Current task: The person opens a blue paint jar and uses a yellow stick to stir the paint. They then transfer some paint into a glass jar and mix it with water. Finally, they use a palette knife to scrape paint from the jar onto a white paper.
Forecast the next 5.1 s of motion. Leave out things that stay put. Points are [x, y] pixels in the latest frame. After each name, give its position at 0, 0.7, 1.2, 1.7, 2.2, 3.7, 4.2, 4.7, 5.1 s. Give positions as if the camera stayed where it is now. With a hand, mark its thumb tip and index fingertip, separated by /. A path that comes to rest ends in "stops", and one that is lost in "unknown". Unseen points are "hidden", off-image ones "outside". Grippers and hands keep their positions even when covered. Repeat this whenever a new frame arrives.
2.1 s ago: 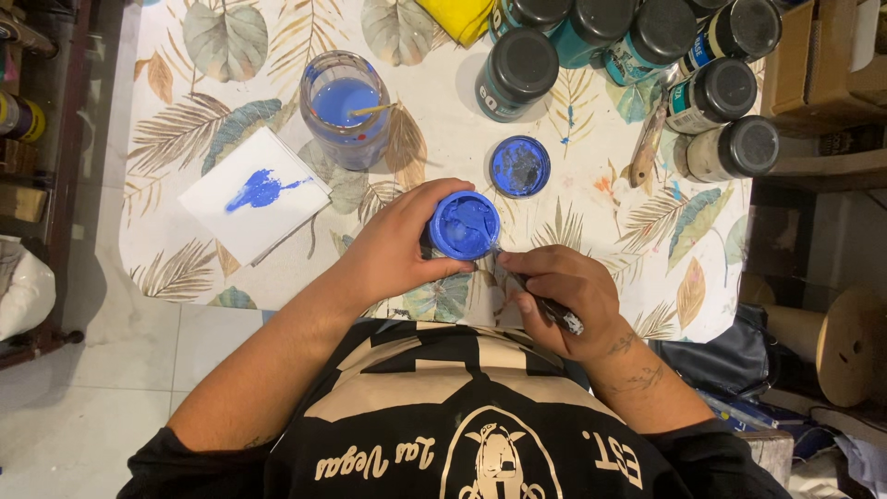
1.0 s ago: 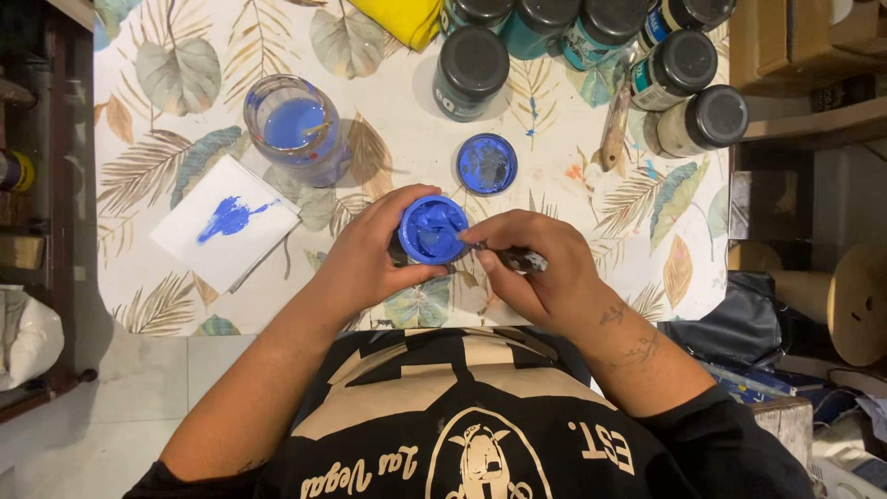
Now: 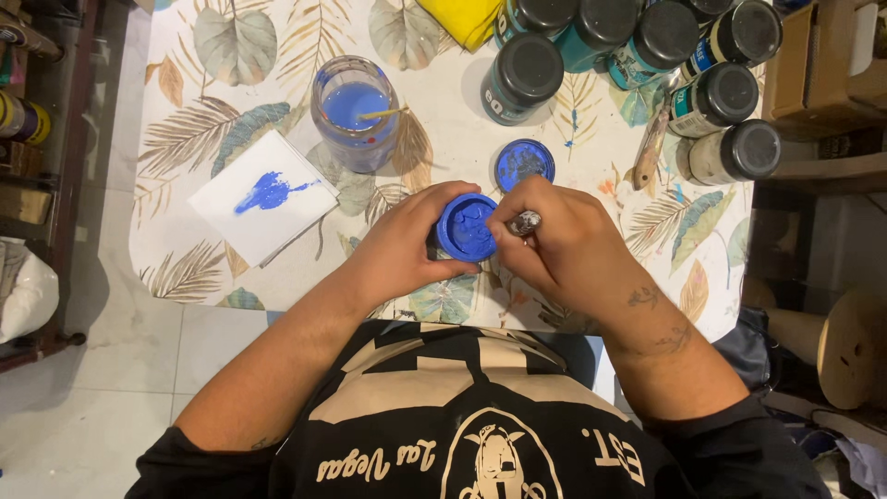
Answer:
dark-handled palette knife: [514, 226] [521, 210] [529, 226] [532, 209] [534, 235] [536, 248] [549, 244] [547, 220] [546, 218]
left hand: [481, 275]/[475, 189] [478, 275]/[476, 189] [480, 275]/[476, 190] [481, 275]/[478, 189] [485, 277]/[478, 195] [484, 275]/[470, 188] [492, 272]/[475, 187] [462, 259]/[473, 195] [403, 235]/[461, 219]
right hand: [492, 226]/[504, 224] [499, 213]/[509, 206] [503, 223]/[517, 213] [511, 205]/[520, 196] [520, 243]/[522, 230] [513, 250]/[525, 240] [528, 243]/[542, 236] [523, 214]/[540, 209] [521, 213]/[537, 206]

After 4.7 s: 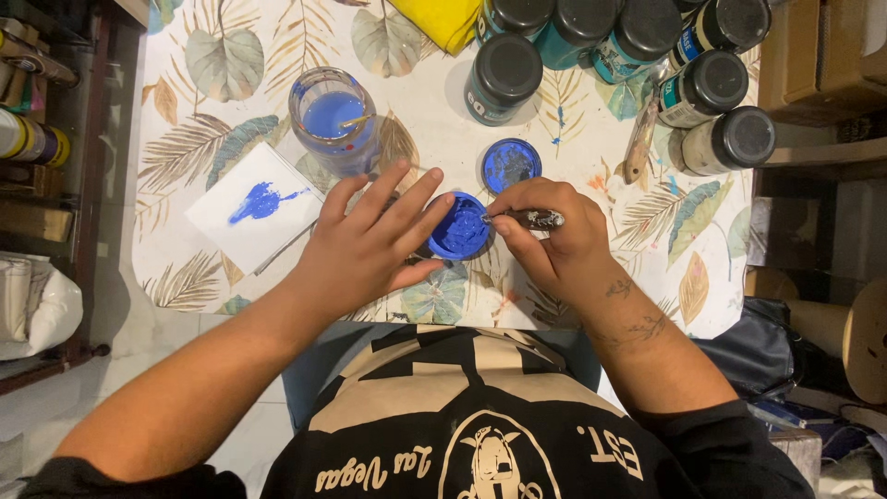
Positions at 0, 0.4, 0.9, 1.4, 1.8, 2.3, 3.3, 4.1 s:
dark-handled palette knife: [521, 218] [521, 216] [516, 223] [524, 284] [512, 285] [514, 298] [527, 288] [520, 229]
left hand: [446, 260]/[451, 196] [385, 239]/[440, 220] [433, 272]/[406, 172] [483, 267]/[428, 157] [498, 262]/[446, 167] [488, 265]/[440, 168] [470, 279]/[443, 174] [483, 254]/[441, 178]
right hand: [497, 213]/[514, 207] [496, 212]/[511, 204] [484, 224]/[503, 213] [513, 321]/[538, 310] [488, 292]/[509, 291] [497, 318]/[511, 304] [514, 298]/[510, 290] [496, 217]/[513, 218]

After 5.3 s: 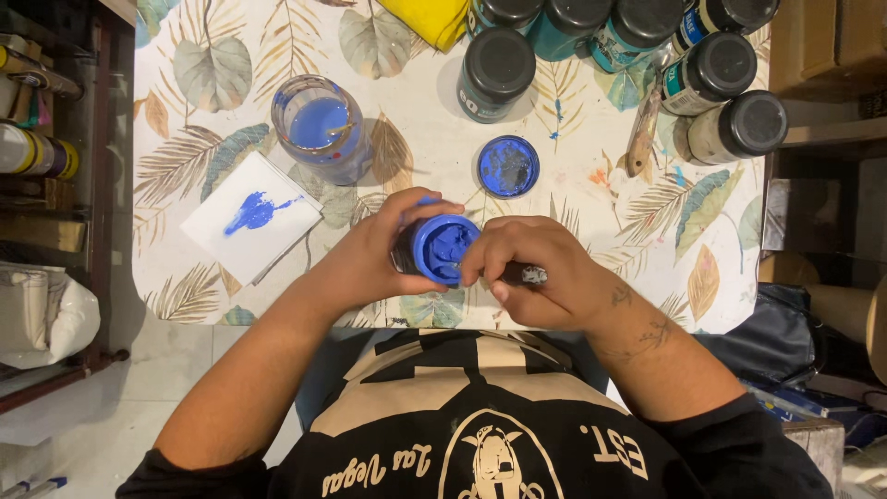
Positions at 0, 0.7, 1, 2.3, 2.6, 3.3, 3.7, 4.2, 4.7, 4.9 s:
dark-handled palette knife: [502, 273] [497, 269] [514, 236] [535, 222] [525, 246] [492, 255] [509, 255] [503, 261] [525, 225] [520, 257]
left hand: [452, 296]/[439, 199] [444, 294]/[441, 200] [459, 289]/[437, 201] [457, 272]/[417, 201] [455, 271]/[414, 201] [456, 271]/[411, 200] [454, 271]/[414, 194] [460, 277]/[421, 208] [457, 273]/[418, 197] [456, 271]/[417, 195]
right hand: [485, 283]/[489, 281] [468, 267]/[484, 259] [491, 221]/[495, 218] [552, 195]/[562, 206] [522, 231]/[536, 238] [446, 240]/[467, 260] [484, 258]/[490, 259] [458, 257]/[480, 259] [516, 218]/[525, 210] [499, 266]/[511, 247]

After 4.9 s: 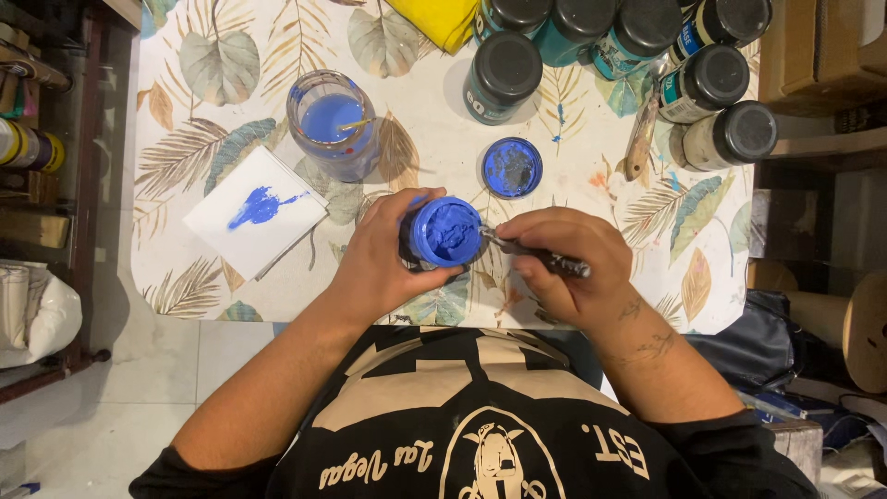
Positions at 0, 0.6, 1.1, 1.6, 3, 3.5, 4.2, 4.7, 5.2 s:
dark-handled palette knife: [529, 252] [519, 240] [507, 246] [500, 250] [501, 242] [507, 229] [495, 235] [490, 236] [499, 218]
right hand: [510, 260]/[520, 242] [503, 233]/[504, 230] [484, 249]/[487, 242] [474, 249]/[476, 248] [468, 235]/[479, 246] [480, 224]/[484, 226] [464, 230]/[472, 235] [458, 230]/[466, 241] [471, 202]/[475, 213]

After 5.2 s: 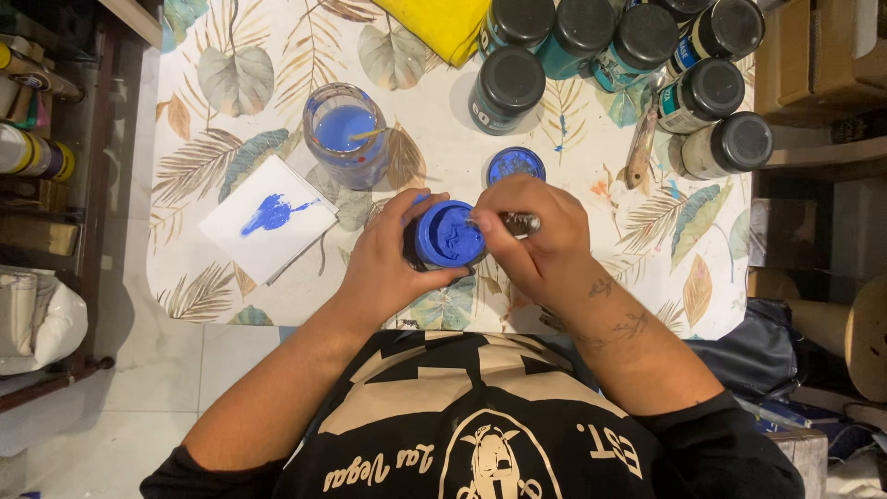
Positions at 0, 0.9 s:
left hand: [466, 276]/[428, 194] [462, 257]/[432, 191]
right hand: [478, 208]/[482, 219] [558, 241]/[534, 225]

